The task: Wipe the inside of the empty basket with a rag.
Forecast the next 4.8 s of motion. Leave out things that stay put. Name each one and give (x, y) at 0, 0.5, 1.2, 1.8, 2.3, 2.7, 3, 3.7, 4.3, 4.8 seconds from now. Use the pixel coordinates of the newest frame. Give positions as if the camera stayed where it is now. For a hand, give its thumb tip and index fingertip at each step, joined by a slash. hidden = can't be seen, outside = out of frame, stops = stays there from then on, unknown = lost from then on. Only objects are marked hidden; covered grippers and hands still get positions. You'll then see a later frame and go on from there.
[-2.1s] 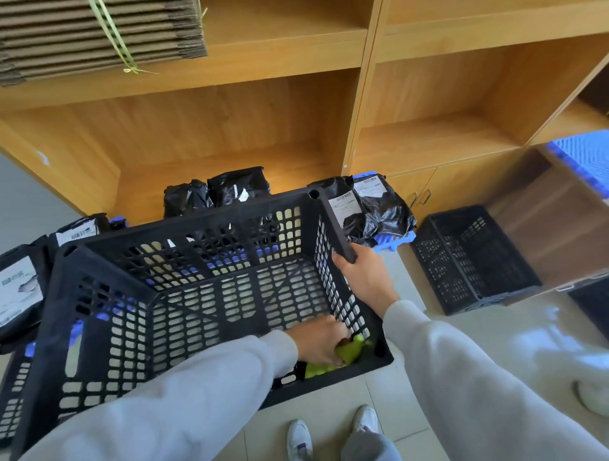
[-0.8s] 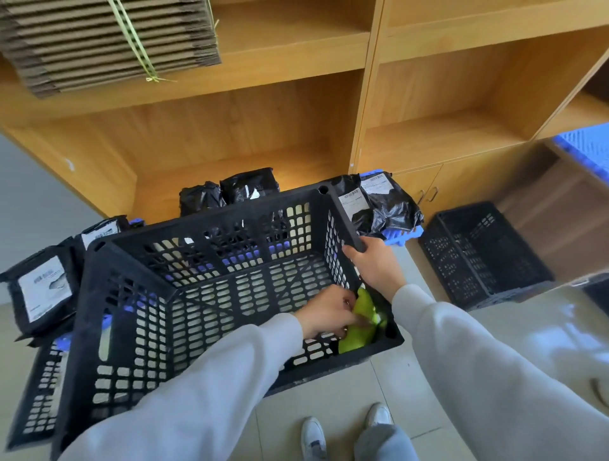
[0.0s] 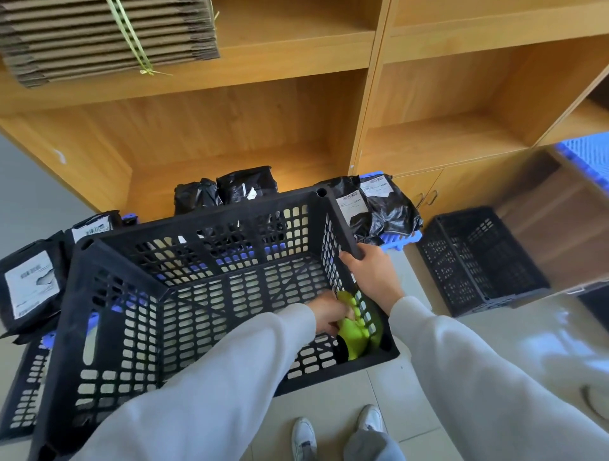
lime green rag: (353, 328) (341, 338) (349, 330) (356, 306) (344, 301) (336, 304) (335, 305) (337, 291) (339, 269) (327, 280)
left hand: (350, 317)/(347, 308) (343, 327)/(330, 316) (344, 315)/(343, 311) (353, 289)/(349, 291) (335, 284)/(328, 281) (326, 291)/(324, 292) (331, 292)/(322, 294) (335, 274)/(330, 277) (334, 254)/(326, 261) (323, 269)/(317, 271)
right hand: (343, 250)/(344, 258) (342, 251)/(345, 261) (342, 250)/(343, 249) (346, 234)/(343, 244) (338, 213)/(333, 219) (338, 214)/(336, 239) (341, 219)/(341, 239) (339, 213)/(341, 241) (339, 215)/(338, 231) (337, 211)/(337, 234)

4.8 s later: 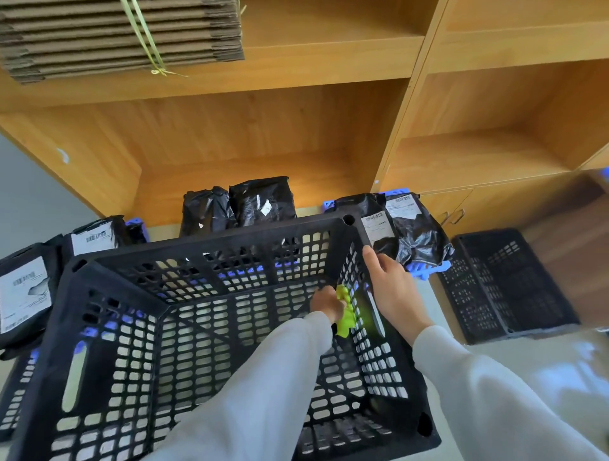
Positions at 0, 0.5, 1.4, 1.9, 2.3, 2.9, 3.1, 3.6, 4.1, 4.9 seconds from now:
lime green rag: (344, 312) (342, 309) (353, 277) (345, 289) (339, 297) (341, 284) (345, 270) (348, 250) (337, 268) (323, 281)
left hand: (341, 300)/(333, 300) (340, 296)/(331, 294) (353, 261)/(343, 266) (338, 277)/(330, 277) (333, 288)/(324, 284) (336, 272)/(330, 274) (339, 255)/(334, 256) (341, 236)/(333, 243) (329, 259)/(330, 271) (322, 274)/(311, 282)
right hand: (368, 246)/(364, 270) (380, 264)/(373, 254) (382, 269)/(376, 255) (381, 257)/(374, 255) (383, 261)/(375, 246) (381, 262)/(379, 251) (386, 269)/(378, 246) (380, 253)/(370, 251) (365, 215)/(358, 217) (335, 205)/(333, 214)

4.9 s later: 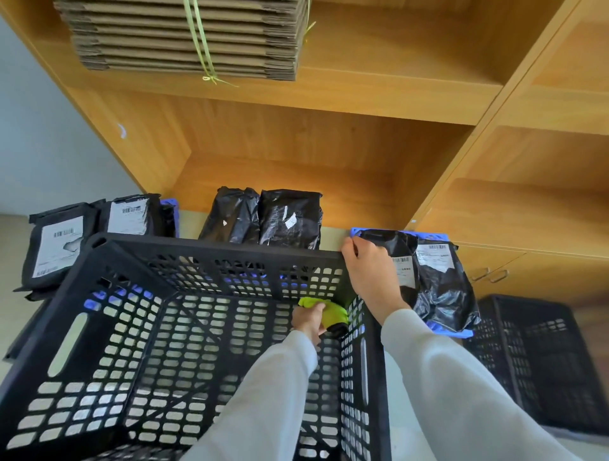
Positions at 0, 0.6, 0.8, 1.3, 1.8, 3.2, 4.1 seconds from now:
lime green rag: (327, 312) (335, 293) (335, 282) (325, 284) (319, 296) (305, 273) (285, 290)
left hand: (327, 305)/(315, 309) (337, 291)/(326, 286) (337, 277)/(325, 270) (318, 282)/(313, 277) (309, 298)/(309, 294) (298, 274)/(293, 269) (276, 294)/(274, 285)
right hand: (355, 244)/(351, 252) (357, 241)/(355, 246) (357, 239)/(346, 247) (359, 245)/(349, 248) (362, 249)/(353, 250) (359, 250)/(355, 248) (288, 228)/(297, 231)

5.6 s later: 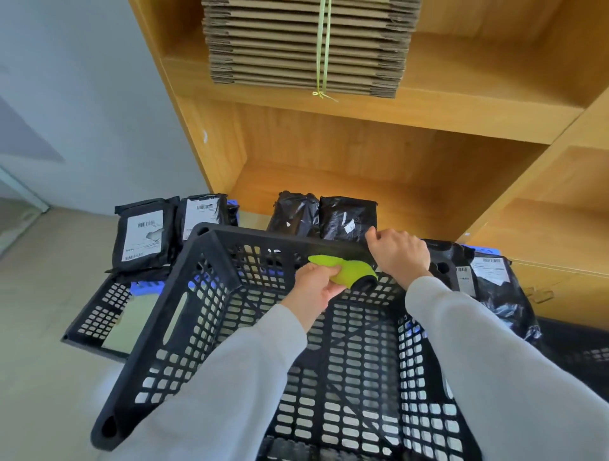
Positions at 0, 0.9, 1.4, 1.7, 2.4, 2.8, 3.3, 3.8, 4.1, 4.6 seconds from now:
lime green rag: (348, 271) (331, 287) (320, 298) (320, 301) (318, 273) (310, 260) (301, 281) (297, 296) (298, 297) (293, 281)
left hand: (343, 273)/(341, 267) (322, 292)/(320, 285) (307, 303)/(308, 295) (309, 303)/(310, 295) (312, 274)/(309, 266) (303, 260)/(300, 251) (293, 284)/(296, 274) (290, 298)/(290, 289) (291, 299)/(290, 291) (287, 284)/(287, 275)
right hand: (377, 230)/(379, 244) (381, 231)/(382, 244) (378, 227)/(385, 251) (378, 227)/(386, 252) (377, 230)/(380, 245) (362, 234)/(365, 248) (308, 220)/(320, 243) (312, 219)/(321, 242) (312, 219)/(321, 244) (321, 233)/(310, 214)

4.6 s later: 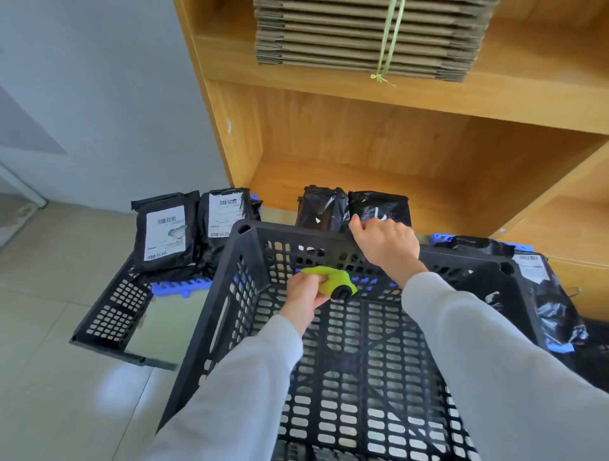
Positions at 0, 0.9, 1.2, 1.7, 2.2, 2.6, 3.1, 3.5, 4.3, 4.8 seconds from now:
lime green rag: (334, 280) (316, 270) (311, 283) (304, 290) (305, 285) (299, 263) (288, 256) (287, 276) (290, 293) (291, 304)
left hand: (327, 284)/(328, 274) (311, 269)/(302, 266) (306, 283)/(299, 280) (300, 295)/(297, 294) (289, 288)/(292, 279) (282, 263)/(280, 259) (271, 256)/(272, 262) (268, 280)/(275, 276) (273, 294)/(274, 293) (278, 306)/(276, 299)
right hand: (370, 230)/(355, 210) (367, 227)/(360, 225) (372, 235)/(353, 205) (372, 234)/(351, 208) (374, 235)/(354, 205) (366, 228)/(357, 220) (370, 236)/(353, 212) (378, 239)/(353, 210) (366, 225)/(359, 217) (362, 217)/(367, 236)

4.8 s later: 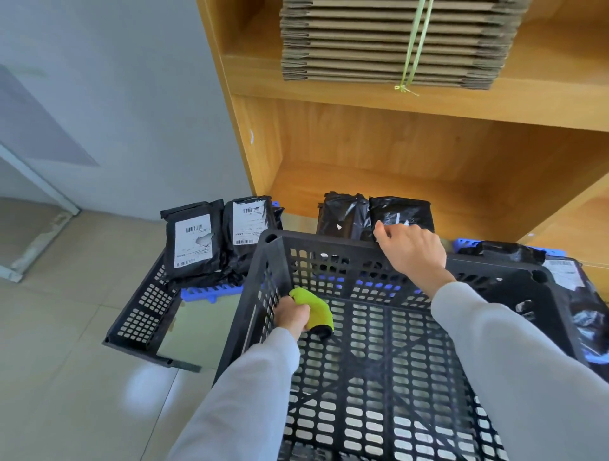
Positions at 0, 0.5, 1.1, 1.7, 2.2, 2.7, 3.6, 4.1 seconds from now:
lime green rag: (315, 311) (331, 331) (327, 332) (321, 315) (298, 310) (300, 308) (275, 394) (288, 420)
left hand: (302, 312)/(300, 305) (326, 319)/(327, 313) (292, 306)/(290, 294) (248, 311)/(241, 269) stops
right hand: (387, 225)/(391, 244) (334, 304)/(332, 279) (332, 317)/(344, 328) (320, 309)/(325, 301) (307, 334)/(302, 316) (307, 323)/(299, 303) (280, 402)/(266, 388) (283, 415)/(277, 410)

